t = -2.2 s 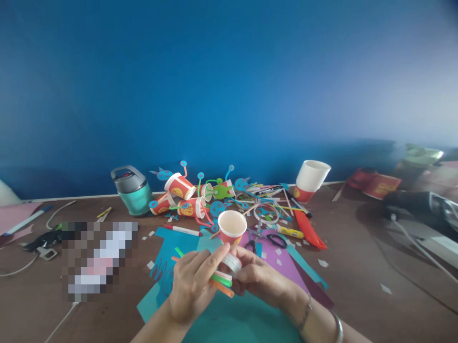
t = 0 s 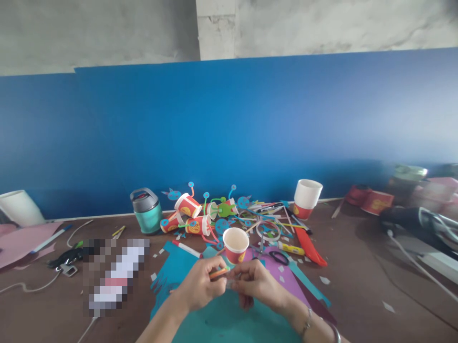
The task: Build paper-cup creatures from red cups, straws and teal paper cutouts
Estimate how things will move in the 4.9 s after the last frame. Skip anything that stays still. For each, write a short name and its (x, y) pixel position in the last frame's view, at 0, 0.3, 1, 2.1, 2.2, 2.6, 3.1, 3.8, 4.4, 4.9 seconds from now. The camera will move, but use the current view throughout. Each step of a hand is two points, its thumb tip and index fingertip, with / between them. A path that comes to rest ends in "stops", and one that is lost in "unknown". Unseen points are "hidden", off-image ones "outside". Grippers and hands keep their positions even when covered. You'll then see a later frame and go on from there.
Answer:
left hand: (222, 282)/(220, 281) (219, 281)/(218, 281) (223, 278)/(216, 279) (220, 274)/(217, 279) (227, 272)/(220, 278) (230, 271)/(224, 280) (228, 279)/(218, 285) (226, 274)/(219, 283) stops
right hand: (227, 282)/(224, 284) (227, 283)/(224, 285) (228, 282)/(226, 282) (228, 279)/(225, 282) (229, 279)/(226, 283) (232, 281)/(228, 282) (233, 281)/(226, 278) (225, 282)/(219, 273) stops

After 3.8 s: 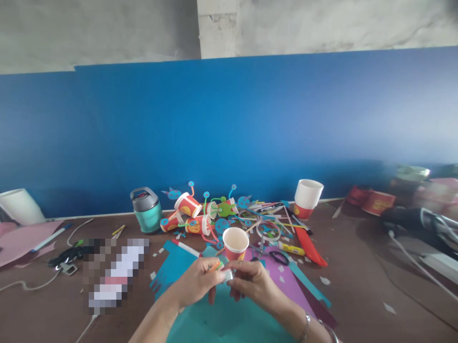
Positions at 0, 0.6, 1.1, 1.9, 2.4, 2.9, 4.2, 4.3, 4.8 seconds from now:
roll of clear tape: (227, 275) (227, 276) (227, 275) (227, 275) (226, 278) (226, 275) (223, 292) (223, 292) (224, 287)
bunch of green and orange straws: (216, 267) (215, 265) (216, 265) (214, 263) (214, 265) (214, 262) (214, 276) (214, 275) (213, 270)
left hand: (226, 274)/(218, 283) (227, 272)/(218, 282) (227, 273)/(218, 281) (223, 271)/(214, 278) (227, 273)/(215, 280) (223, 269)/(217, 279) (221, 290)/(218, 306) (221, 291)/(220, 308) (220, 283)/(211, 298)
right hand: (225, 281)/(219, 273) (227, 282)/(220, 274) (224, 281)/(219, 273) (228, 284)/(218, 276) (227, 283)/(219, 278) (226, 280)/(218, 271) (223, 299)/(222, 303) (224, 300)/(222, 305) (224, 293)/(224, 297)

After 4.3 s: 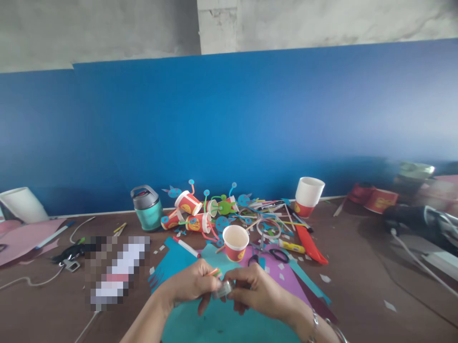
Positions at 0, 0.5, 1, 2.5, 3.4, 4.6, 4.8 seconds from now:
roll of clear tape: (223, 289) (224, 284) (223, 290) (224, 289) (225, 284) (230, 264) (232, 266)
left hand: (221, 288)/(220, 304) (219, 280)/(211, 294) (218, 287)/(210, 298) (226, 290)/(221, 298) (225, 285)/(223, 296) (225, 268)/(231, 252) (221, 269)/(233, 252)
right hand: (224, 297)/(221, 302) (223, 290)/(223, 293) (226, 294)/(224, 298) (230, 292)/(224, 299) (227, 287)/(224, 295) (232, 265)/(230, 275) (234, 263)/(231, 279)

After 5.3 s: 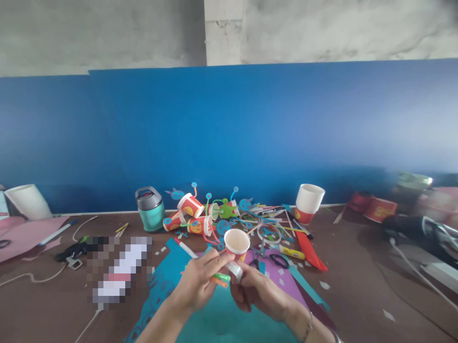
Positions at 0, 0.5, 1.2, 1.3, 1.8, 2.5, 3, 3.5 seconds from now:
roll of clear tape: (235, 271) (234, 270) (234, 270) (234, 270) (236, 269) (235, 269) (235, 268) (232, 259)
bunch of green and orange straws: (218, 278) (218, 278) (217, 278) (217, 278) (222, 281) (221, 281) (220, 279) (216, 267)
left hand: (222, 273)/(234, 257) (220, 271)/(233, 256) (220, 271)/(232, 256) (219, 271)/(233, 256) (217, 273)/(236, 256) (218, 272)/(234, 255) (215, 272)/(234, 255) (228, 265)/(225, 271)
right hand: (237, 279)/(233, 280) (238, 267)/(233, 279) (241, 264)/(234, 278) (240, 262)/(235, 278) (238, 264)/(236, 272) (238, 265)/(235, 271) (238, 281)/(237, 279) (229, 273)/(224, 272)

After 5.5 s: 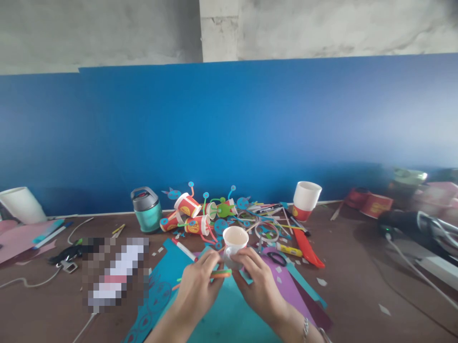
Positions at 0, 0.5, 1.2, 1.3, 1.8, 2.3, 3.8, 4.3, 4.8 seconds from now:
bunch of green and orange straws: hidden (213, 266) (213, 268) (211, 265) (209, 262) (203, 255) (195, 257) (199, 256) (201, 259)
right hand: (236, 268)/(229, 261) (233, 265)/(230, 259) (231, 268)/(228, 265) (231, 266)/(229, 264) (236, 265)/(231, 265) (238, 263)/(232, 259) (236, 266)/(236, 269) (233, 276)/(230, 274) (233, 274)/(231, 273)

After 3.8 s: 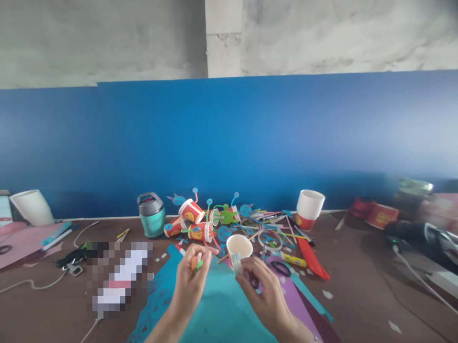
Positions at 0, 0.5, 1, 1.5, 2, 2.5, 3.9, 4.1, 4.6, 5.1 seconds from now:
roll of clear tape: (237, 264) (234, 270) (235, 269) (233, 269) (231, 269) (238, 277) stops
bunch of green and orange straws: (199, 263) (203, 263) (205, 266) (205, 265) (209, 266) (215, 272) stops
left hand: (208, 251)/(210, 258) (213, 253)/(217, 257) (218, 259)/(220, 269) (220, 259)/(224, 264) (231, 270)/(227, 278) (234, 274)/(229, 293) (233, 274)/(225, 290) (231, 277)/(223, 292) (230, 277)/(219, 287) (230, 276)/(222, 288)
right hand: (239, 275)/(240, 277) (236, 284)/(233, 283) (237, 282)/(234, 281) (236, 282)/(233, 279) (242, 284)/(235, 270) (236, 287)/(230, 258) stops

